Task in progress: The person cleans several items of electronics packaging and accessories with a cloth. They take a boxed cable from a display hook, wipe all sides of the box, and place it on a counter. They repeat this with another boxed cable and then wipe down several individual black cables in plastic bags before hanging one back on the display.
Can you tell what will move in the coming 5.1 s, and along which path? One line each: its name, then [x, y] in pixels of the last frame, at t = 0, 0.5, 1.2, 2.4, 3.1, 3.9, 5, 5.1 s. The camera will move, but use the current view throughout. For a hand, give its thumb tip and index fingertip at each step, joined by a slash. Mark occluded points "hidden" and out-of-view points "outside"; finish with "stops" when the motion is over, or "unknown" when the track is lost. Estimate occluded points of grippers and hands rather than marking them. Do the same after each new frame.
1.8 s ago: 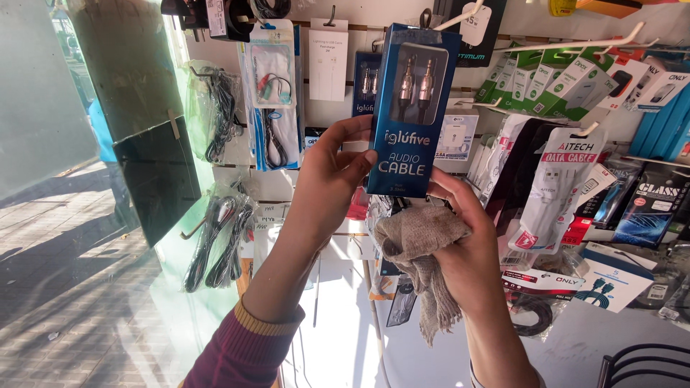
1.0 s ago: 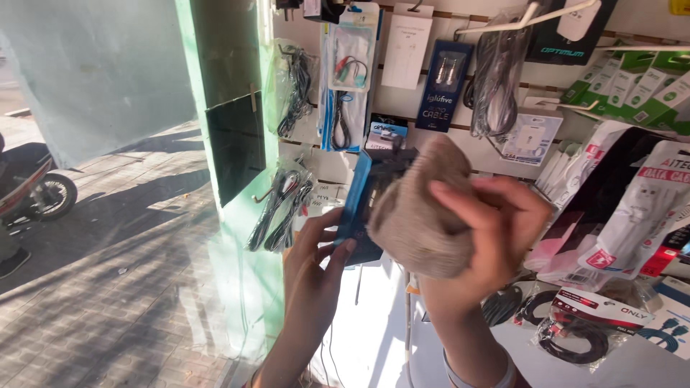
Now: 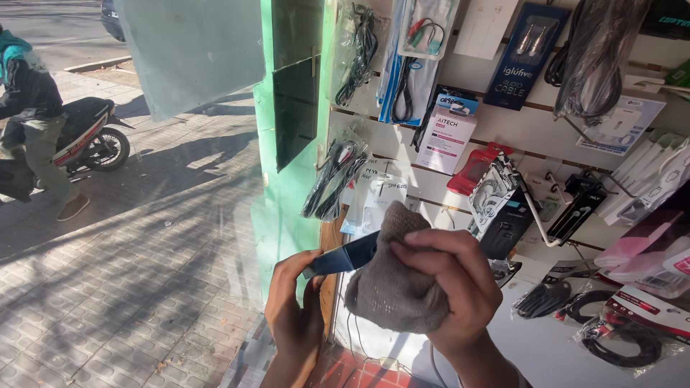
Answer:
blue audio cable box: [345, 258] [331, 288] [331, 313] [335, 291] [336, 295] [314, 313] [284, 311] [295, 314]
grey-brown cleaning cloth: [394, 280] [406, 295] [410, 324] [385, 292] [367, 361] [386, 328] [351, 387] [346, 342]
left hand: [313, 274]/[317, 256] [314, 318]/[304, 318] [330, 321]/[329, 299] [319, 306]/[327, 287] [324, 326]/[328, 300] [292, 330]/[298, 311] [299, 307]/[276, 288] [304, 311]/[291, 286]
right hand: [408, 245]/[417, 237] [401, 259]/[396, 249] [425, 304]/[415, 274] [374, 293]/[371, 271] [369, 355]/[348, 328] [383, 303]/[382, 278] outside/[324, 383] [349, 332]/[331, 314]

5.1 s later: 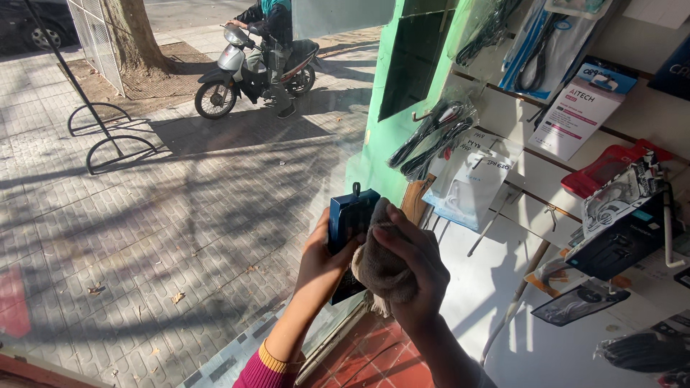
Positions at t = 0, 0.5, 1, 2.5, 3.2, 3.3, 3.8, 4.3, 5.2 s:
blue audio cable box: [351, 235] [348, 224] [332, 248] [327, 223] [260, 223] [265, 226] [158, 227] [120, 356] outside
grey-brown cleaning cloth: [383, 261] [352, 276] [355, 231] [340, 299] [323, 298] [330, 256] [259, 296] [218, 352] outside
left hand: [359, 234]/[355, 211] [329, 217]/[350, 196] [324, 213]/[329, 195] [297, 217]/[324, 217] [213, 208]/[257, 193] [214, 209]/[258, 195] [91, 225]/[161, 199] [49, 360]/[52, 319] outside
right hand: [388, 254]/[378, 235] [357, 275]/[350, 248] [343, 237]/[346, 213] [351, 282]/[341, 268] [306, 306]/[302, 278] [335, 241]/[327, 230] [260, 289]/[246, 274] [234, 316]/[200, 306] outside

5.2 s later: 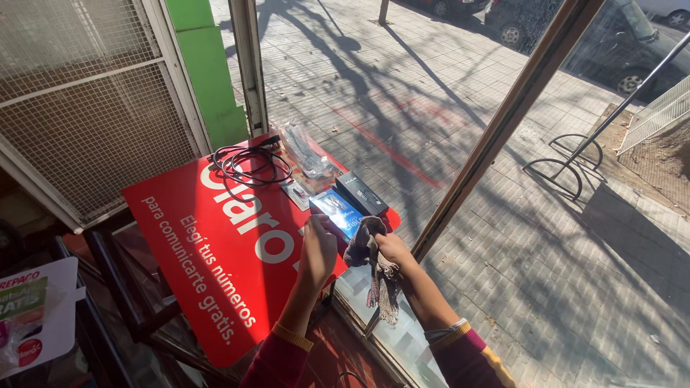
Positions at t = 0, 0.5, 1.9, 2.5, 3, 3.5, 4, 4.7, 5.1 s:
grey-brown cleaning cloth: [373, 259] [428, 276] hidden hidden hidden hidden hidden hidden hidden
left hand: [322, 236]/[326, 219] [378, 207]/[387, 199] unknown
right hand: [379, 241]/[377, 241] [420, 249]/[426, 255] unknown

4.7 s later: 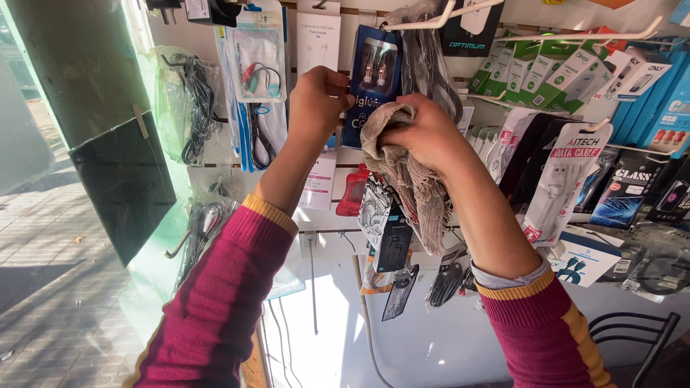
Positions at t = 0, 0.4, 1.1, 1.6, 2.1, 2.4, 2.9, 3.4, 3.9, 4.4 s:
dark navy audio cable box: [373, 86] [370, 91] [401, 96] [429, 108] [458, 100] [404, 200] [332, 304] [328, 373] outside outside
grey-brown cleaning cloth: [403, 167] [431, 152] [469, 172] [515, 202] [527, 224] [420, 283] [354, 353] [402, 350] outside outside
left hand: [349, 100]/[347, 85] [348, 95]/[346, 80] [375, 107]/[375, 82] [398, 126]/[401, 94] [410, 142]/[411, 93] [353, 214]/[358, 197] [300, 335]/[304, 294] [317, 385]/[306, 368] outside outside
right hand: [383, 140]/[396, 100] [410, 133]/[404, 91] [442, 152]/[432, 91] [479, 177]/[467, 100] [491, 215]/[505, 88] [414, 277]/[449, 189] [355, 358]/[363, 289] [397, 330]/[390, 291] outside outside

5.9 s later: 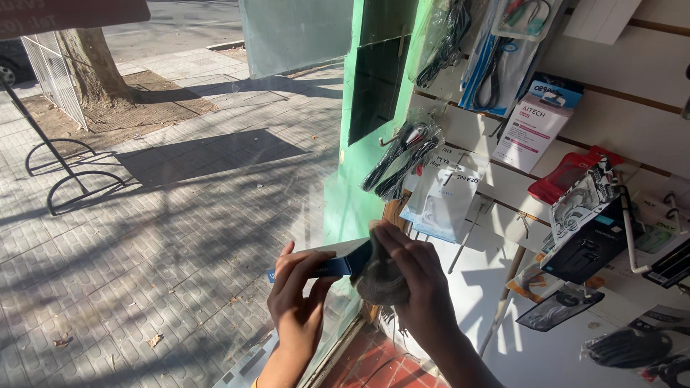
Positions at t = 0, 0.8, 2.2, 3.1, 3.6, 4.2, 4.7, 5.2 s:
dark navy audio cable box: [326, 262] [323, 267] [320, 270] [347, 266] [309, 259] [289, 263] [289, 268] [297, 266]
grey-brown cleaning cloth: [381, 275] [383, 285] [380, 305] [410, 288] [379, 312] [360, 336] [349, 355] [331, 349]
left hand: [335, 272]/[333, 259] [330, 280]/[327, 267] [341, 291]/[343, 277] [339, 279]/[341, 264] [289, 245]/[285, 235] [258, 244]/[262, 237] [255, 249]/[270, 251] [279, 267]/[274, 230]
right hand: [381, 272]/[380, 235] [396, 282]/[392, 241] [372, 287]/[369, 269] [405, 266]/[410, 256] [368, 303]/[371, 291] [366, 322]/[343, 320] [323, 369]/[328, 333] [326, 345]/[328, 342]

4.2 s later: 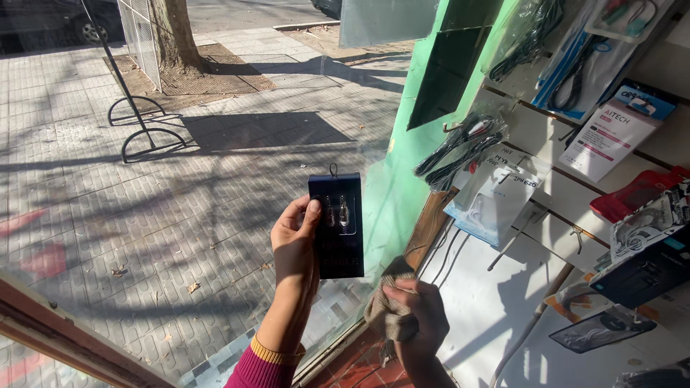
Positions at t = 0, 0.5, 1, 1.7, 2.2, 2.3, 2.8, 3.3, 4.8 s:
dark navy audio cable box: [337, 226] [338, 230] [345, 229] [337, 226] [346, 251] [368, 223] [353, 304] [343, 231] [348, 255]
grey-brown cleaning cloth: [391, 307] [379, 321] [366, 308] [357, 232] [385, 275] [346, 261] [356, 239] [352, 279] [409, 308]
left hand: [313, 203]/[316, 199] [311, 205]/[324, 211] [333, 224]/[328, 195] [322, 233]/[358, 220] [300, 214]/[355, 213] [315, 223]/[368, 222] [333, 218]/[367, 220] [305, 207]/[367, 211] [332, 212]/[345, 220]
right hand: [400, 296]/[377, 289] [352, 328]/[363, 298] [362, 304]/[365, 302] [347, 239]/[363, 216] [393, 271]/[387, 254] [348, 256]/[349, 241] [354, 236]/[356, 226] [373, 276]/[365, 269] [404, 305]/[403, 296]

